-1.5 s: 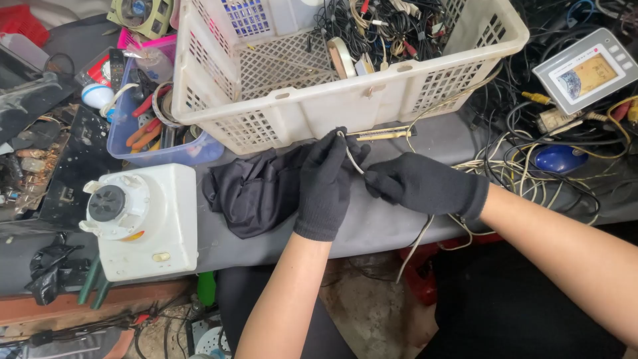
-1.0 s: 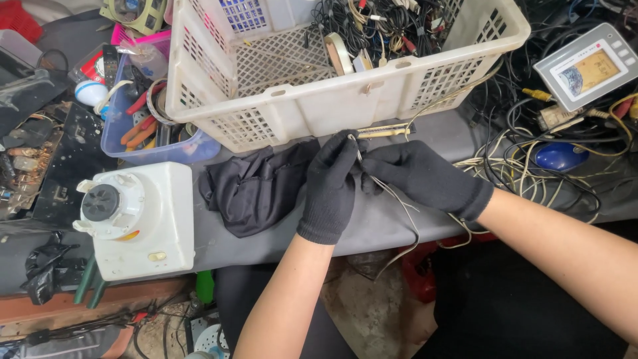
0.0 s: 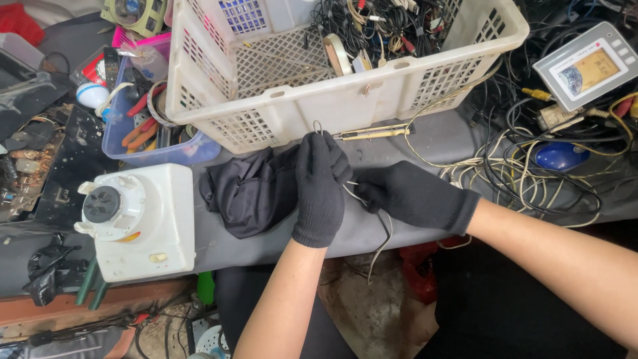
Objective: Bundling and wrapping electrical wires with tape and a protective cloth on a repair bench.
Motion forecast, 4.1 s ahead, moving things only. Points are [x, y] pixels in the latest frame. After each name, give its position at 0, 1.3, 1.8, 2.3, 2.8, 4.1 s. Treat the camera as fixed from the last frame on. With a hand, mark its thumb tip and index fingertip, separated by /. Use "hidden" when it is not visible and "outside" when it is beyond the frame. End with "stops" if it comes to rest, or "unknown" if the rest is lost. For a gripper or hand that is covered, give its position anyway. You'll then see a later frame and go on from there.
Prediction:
thin white telephone cable: [349, 187] [377, 167] [379, 156] [381, 150] [377, 154] [316, 168]
left hand: [319, 130]/[327, 155] [382, 164]/[377, 184] [372, 162]/[378, 173] [376, 163]/[375, 158] [372, 161]/[372, 171] [295, 139]/[302, 150]
right hand: [359, 191]/[366, 197] [376, 155]/[381, 153] [384, 145]/[385, 145] [390, 136]/[392, 144] [387, 132]/[387, 141] [342, 192]/[340, 207]

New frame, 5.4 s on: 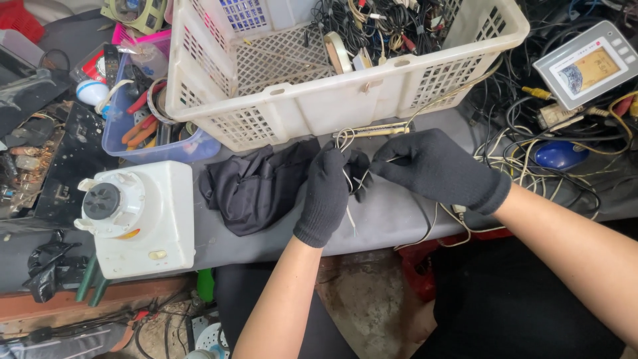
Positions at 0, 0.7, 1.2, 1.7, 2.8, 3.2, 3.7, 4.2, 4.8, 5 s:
thin white telephone cable: [349, 172] [373, 156] [371, 148] [377, 149] [370, 147] [370, 152] [342, 159] [342, 163] [318, 160] [324, 163]
left hand: [345, 143]/[367, 160] [369, 160]/[368, 173] [375, 158]/[369, 162] [380, 161]/[375, 166] [372, 155]/[370, 162] [382, 155]/[377, 167] [338, 157]/[329, 132] [333, 137]/[345, 152] [309, 137]/[314, 153] [326, 137]/[324, 152]
right hand: [372, 167]/[373, 165] [380, 138]/[378, 137] [376, 132]/[380, 134] [388, 126]/[382, 124] [375, 143]/[379, 153] [372, 146]/[374, 152] [349, 171]/[355, 186] [341, 195]/[362, 215] [373, 175]/[381, 185] [384, 176]/[396, 187]

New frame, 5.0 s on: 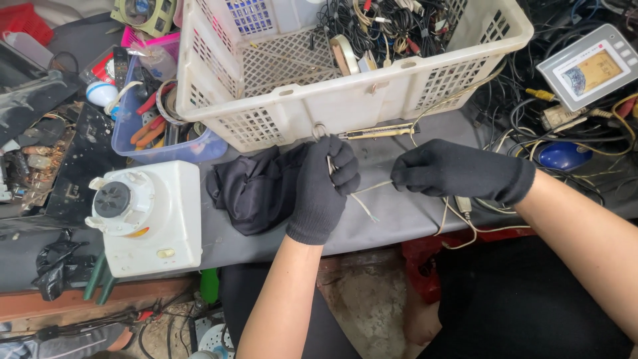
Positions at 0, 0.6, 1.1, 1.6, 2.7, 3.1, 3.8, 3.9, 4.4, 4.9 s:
thin white telephone cable: [330, 165] [358, 175] [346, 144] [395, 170] [354, 161] [342, 163] [328, 163] [333, 163] [349, 166] [361, 157]
left hand: [332, 139]/[330, 154] [368, 153]/[367, 163] [350, 183]/[352, 178] [387, 183]/[384, 190] [359, 142]/[369, 168] [332, 131]/[345, 151] [328, 137]/[329, 160] [334, 135]/[335, 158] [353, 142]/[366, 159] [362, 149]/[362, 164]
right hand: [390, 177]/[402, 188] [376, 177]/[382, 178] [428, 166]/[435, 179] [414, 115]/[420, 125] [364, 176]/[358, 191] [346, 204]/[361, 222] [390, 147]/[399, 166] [387, 147]/[392, 164] [376, 165]/[381, 166] [385, 146]/[401, 162]

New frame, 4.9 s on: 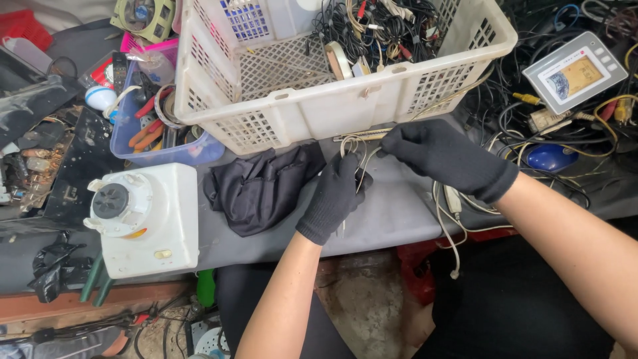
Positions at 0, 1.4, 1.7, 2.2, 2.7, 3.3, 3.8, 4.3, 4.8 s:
thin white telephone cable: [357, 158] [374, 153] [376, 155] [370, 155] [364, 151] [334, 144] [334, 145] [324, 155] [334, 158]
left hand: [358, 150]/[358, 164] [369, 145]/[380, 171] [379, 152]/[383, 178] [386, 162]/[376, 181] [373, 140]/[367, 159] [347, 163]/[348, 137] [351, 156]/[345, 128] [308, 126]/[320, 140] [323, 120]/[338, 151]
right hand: [380, 146]/[395, 162] [380, 124]/[383, 123] [380, 126]/[383, 123] [368, 131]/[370, 130] [371, 133]/[376, 150] [354, 174]/[360, 175] [349, 188]/[349, 184] [341, 196]/[343, 204] [381, 147]/[390, 158]

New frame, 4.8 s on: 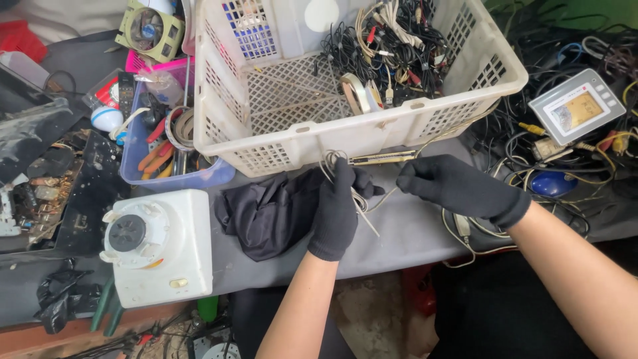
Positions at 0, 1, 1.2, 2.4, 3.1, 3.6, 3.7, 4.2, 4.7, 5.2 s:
thin white telephone cable: [351, 191] [380, 176] [380, 175] [389, 180] [397, 181] [391, 169] [390, 168] [382, 169] [376, 158] [387, 158]
roll of beige tape: [354, 95] [354, 95] [354, 95] [354, 95] [354, 95] [354, 95] [359, 98] [392, 118] [440, 146] [424, 172]
left hand: [341, 156]/[355, 186] [385, 181]/[386, 212] [386, 180]/[387, 210] [389, 173]/[392, 199] [391, 178]/[391, 194] [380, 186]/[377, 199] [380, 191]/[378, 201] [371, 200]/[375, 203] [374, 178]/[379, 194] [386, 185]/[391, 200]
right hand: [397, 182]/[404, 190] [385, 154]/[385, 149] [389, 159]/[388, 154] [379, 155]/[387, 162] [386, 162]/[395, 167] [374, 87]/[355, 101] [381, 87]/[365, 98] [383, 87]/[402, 100] [440, 189]/[440, 177] [419, 192]/[419, 180]

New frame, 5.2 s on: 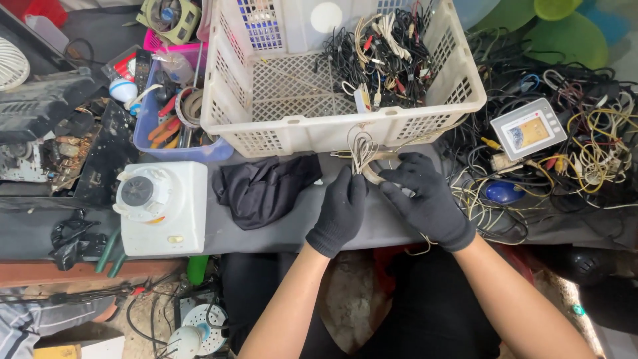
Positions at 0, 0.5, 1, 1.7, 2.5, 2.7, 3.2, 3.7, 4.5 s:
thin white telephone cable: [361, 155] [359, 157] [364, 159] [370, 160] [365, 157] [365, 157] [367, 156] [361, 157] [362, 173]
right hand: [378, 185]/[379, 175] [373, 185]/[374, 175] [372, 178]/[371, 174] [378, 183]/[375, 188] [377, 178]/[376, 175] [376, 178]/[376, 178] [373, 181]/[373, 177] stops

